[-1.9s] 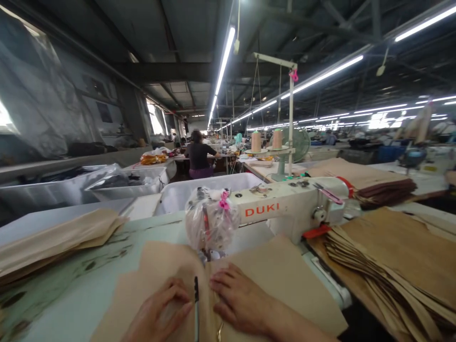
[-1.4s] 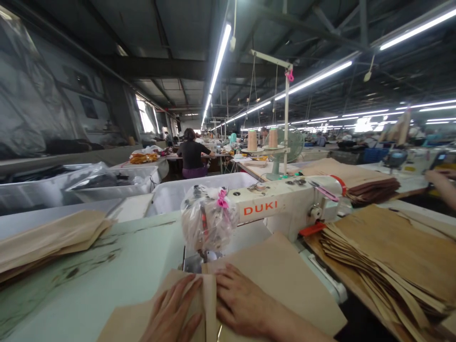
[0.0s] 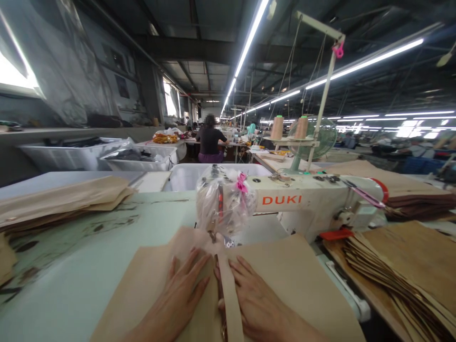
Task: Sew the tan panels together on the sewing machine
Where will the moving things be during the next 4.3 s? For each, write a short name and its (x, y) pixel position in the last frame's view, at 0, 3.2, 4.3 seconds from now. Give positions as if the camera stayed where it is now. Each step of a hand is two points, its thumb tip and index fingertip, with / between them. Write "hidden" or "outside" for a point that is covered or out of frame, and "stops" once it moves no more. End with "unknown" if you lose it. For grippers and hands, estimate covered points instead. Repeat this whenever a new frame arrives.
tan panels with zipper: (222, 294) (226, 275) (221, 265)
left hand: (204, 275)/(210, 256) (214, 286)/(214, 262) (208, 274)/(217, 248)
right hand: (222, 310)/(212, 274) (214, 269)/(211, 262) (223, 257)/(214, 248)

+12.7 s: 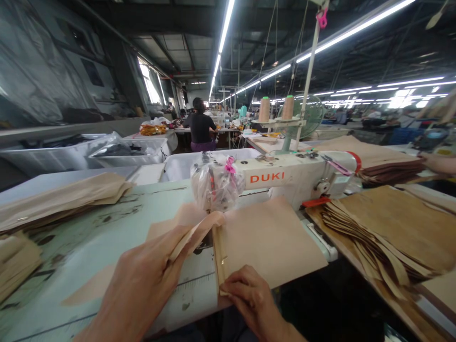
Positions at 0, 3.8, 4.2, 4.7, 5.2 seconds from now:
tan panels with zipper: (217, 252) (212, 227) (214, 231) (213, 230) (210, 221)
right hand: (228, 293)/(219, 290) (219, 237)/(210, 231) (220, 226)/(218, 223) (218, 213)/(213, 203) (225, 219)/(218, 211)

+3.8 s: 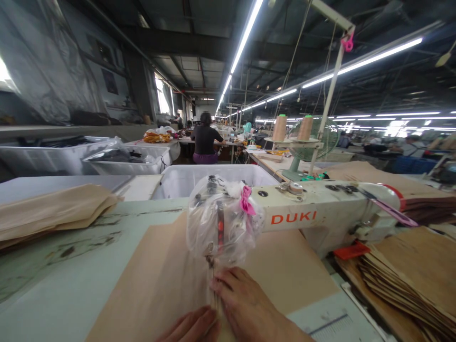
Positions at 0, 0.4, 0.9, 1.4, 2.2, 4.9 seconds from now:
tan panels with zipper: (210, 280) (212, 287) (210, 283) (208, 274) (206, 268) (244, 283)
right hand: (220, 299)/(207, 289) (220, 278)/(218, 272) (219, 254)/(214, 240) (228, 267)/(219, 254) (227, 267)/(217, 253) (395, 172)/(390, 174)

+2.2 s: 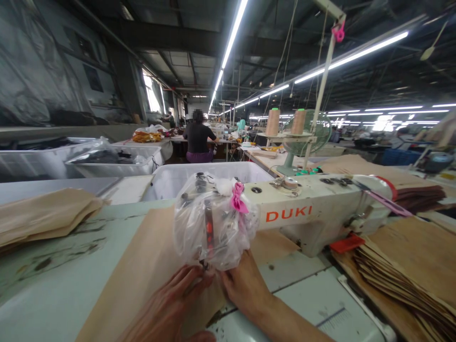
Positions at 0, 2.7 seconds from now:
tan panels with zipper: (199, 271) (240, 284)
left hand: (215, 335)/(214, 278) (195, 317)/(215, 304)
right hand: (222, 269)/(211, 255) (389, 162)/(384, 165)

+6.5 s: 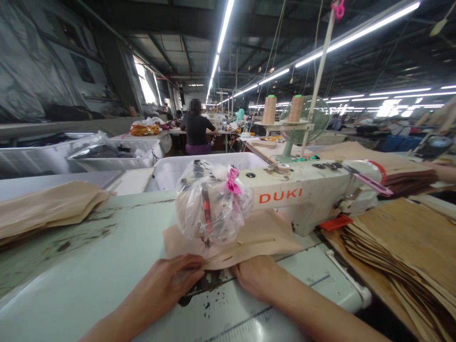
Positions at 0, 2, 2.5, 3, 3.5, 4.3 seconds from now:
tan panels with zipper: (232, 247) (234, 241) (234, 241) (231, 238) (232, 238) (231, 234)
left hand: (202, 270)/(207, 261) (206, 288)/(211, 250) (204, 286)/(212, 255) (202, 286)/(214, 254) (202, 284)/(212, 253) (202, 280)/(214, 249)
right hand: (229, 266)/(227, 265) (382, 165)/(366, 171) (396, 163)/(394, 162) (222, 258)/(220, 243) (227, 250)/(220, 248) unknown

